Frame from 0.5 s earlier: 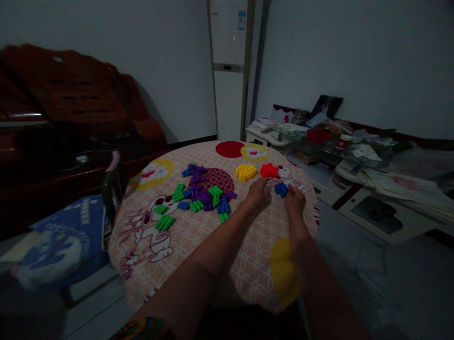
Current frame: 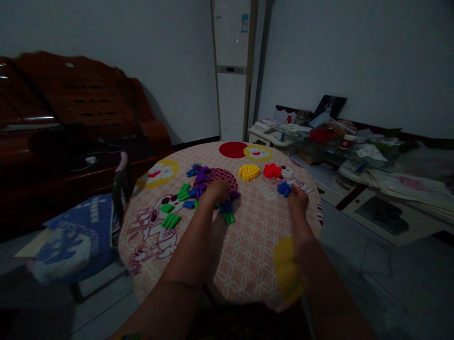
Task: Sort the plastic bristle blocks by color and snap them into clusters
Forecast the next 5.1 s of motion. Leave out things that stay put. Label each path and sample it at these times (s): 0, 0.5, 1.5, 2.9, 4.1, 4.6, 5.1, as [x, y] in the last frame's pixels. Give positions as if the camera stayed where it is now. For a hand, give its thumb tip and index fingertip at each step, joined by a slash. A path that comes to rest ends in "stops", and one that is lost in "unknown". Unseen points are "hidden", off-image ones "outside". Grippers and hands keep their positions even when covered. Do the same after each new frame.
blue bristle block: [226, 208] [226, 208] [226, 208] [228, 204] [278, 182] hidden hidden
left hand: [227, 199]/[227, 199] [230, 195]/[231, 193] [274, 191]/[276, 187] [227, 212]/[229, 206] [279, 181]/[281, 180] [275, 181]/[277, 181] [209, 171]/[208, 166]

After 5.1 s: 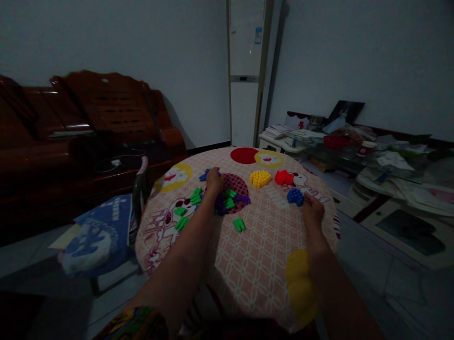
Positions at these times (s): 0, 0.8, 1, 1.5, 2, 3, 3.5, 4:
blue bristle block: [203, 178] [218, 166] [223, 162] [291, 199] hidden hidden hidden hidden
left hand: [221, 176]/[220, 171] [209, 174]/[201, 173] [229, 164]/[224, 164] [288, 208]/[295, 199] [286, 207]/[292, 201] [290, 207]/[290, 190] [226, 187]/[228, 185] [210, 195]/[205, 197]

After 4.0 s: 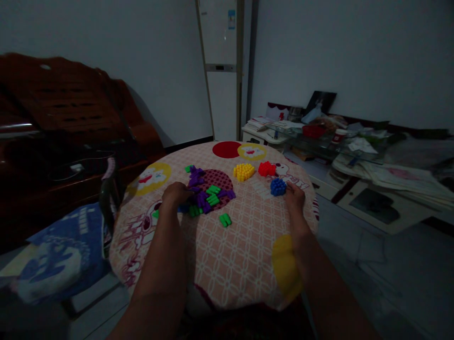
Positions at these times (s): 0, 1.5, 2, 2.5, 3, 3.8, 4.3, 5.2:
blue bristle block: [182, 209] [182, 209] [182, 209] hidden hidden [271, 185] hidden hidden
left hand: [192, 193]/[187, 196] [278, 188]/[279, 180] [232, 184]/[235, 180] [183, 211]/[188, 208] [215, 180]/[216, 178] [269, 179]/[268, 186] [244, 194]/[247, 189] [200, 186]/[195, 179]

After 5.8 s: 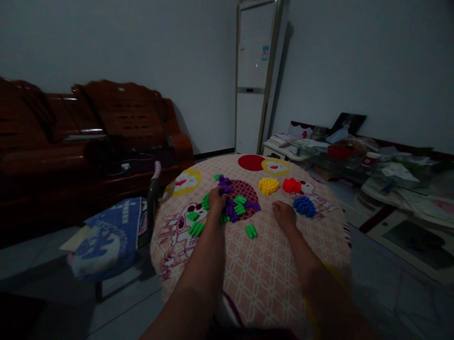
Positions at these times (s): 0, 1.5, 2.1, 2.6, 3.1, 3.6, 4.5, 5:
purple bristle block: [255, 207] [254, 198] [262, 196] [272, 202] [272, 202] [272, 203] [274, 204] [269, 201]
purple bristle block: hidden hidden hidden [223, 188] hidden hidden [265, 201] [264, 200]
left hand: [224, 195]/[222, 188] [251, 201]/[253, 199] [266, 199]/[266, 196] [255, 194]/[256, 188] [231, 183]/[231, 183] [250, 199]/[253, 196] [263, 209]/[268, 198] [265, 208]/[270, 199]

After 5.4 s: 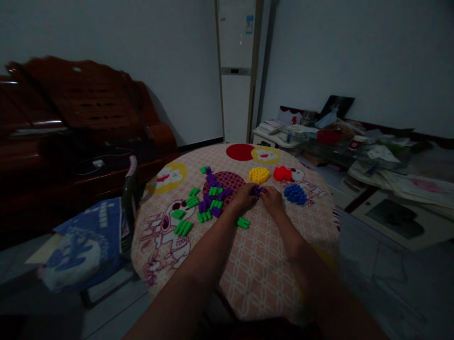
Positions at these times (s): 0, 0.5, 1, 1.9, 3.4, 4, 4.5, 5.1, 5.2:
purple bristle block: [211, 178] [211, 178] [211, 178] [223, 172] [248, 200] [262, 190] [261, 192] hidden hidden
purple bristle block: hidden hidden hidden hidden [211, 187] hidden hidden [252, 176] [260, 181]
left hand: [255, 198]/[259, 189] [254, 199]/[259, 185] [252, 198]/[259, 186] [221, 170]/[221, 169] [240, 188]/[243, 188] [220, 176]/[223, 174] [212, 185]/[211, 187] [249, 177]/[249, 174] [259, 182]/[257, 178]
right hand: [261, 193]/[258, 189] [265, 197]/[259, 189] [264, 197]/[260, 189] [268, 194]/[264, 189] [248, 206]/[249, 206] [264, 189]/[264, 195] stops

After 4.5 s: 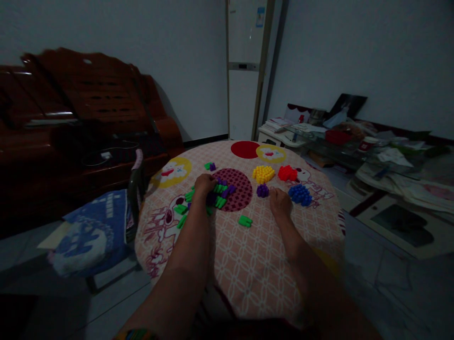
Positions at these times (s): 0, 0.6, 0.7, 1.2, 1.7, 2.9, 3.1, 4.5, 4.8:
purple bristle block: hidden [257, 174] [265, 180] [277, 186] [269, 189] hidden hidden hidden hidden
purple bristle block: hidden hidden hidden hidden hidden [250, 190] [261, 188] [270, 189] [270, 188]
left hand: [216, 182]/[215, 183] [254, 175]/[254, 172] [264, 181]/[262, 177] [242, 175]/[244, 170] [205, 182]/[206, 180] [247, 187]/[246, 186] [259, 186]/[258, 184] [223, 182]/[226, 181] [228, 176]/[229, 174]
right hand: [273, 188]/[270, 195] [272, 188]/[268, 195] [271, 189]/[267, 194] [281, 186]/[278, 191] [271, 188]/[270, 193] [258, 192]/[257, 189] [260, 192]/[261, 186] [277, 185]/[273, 190] [280, 185]/[274, 189]

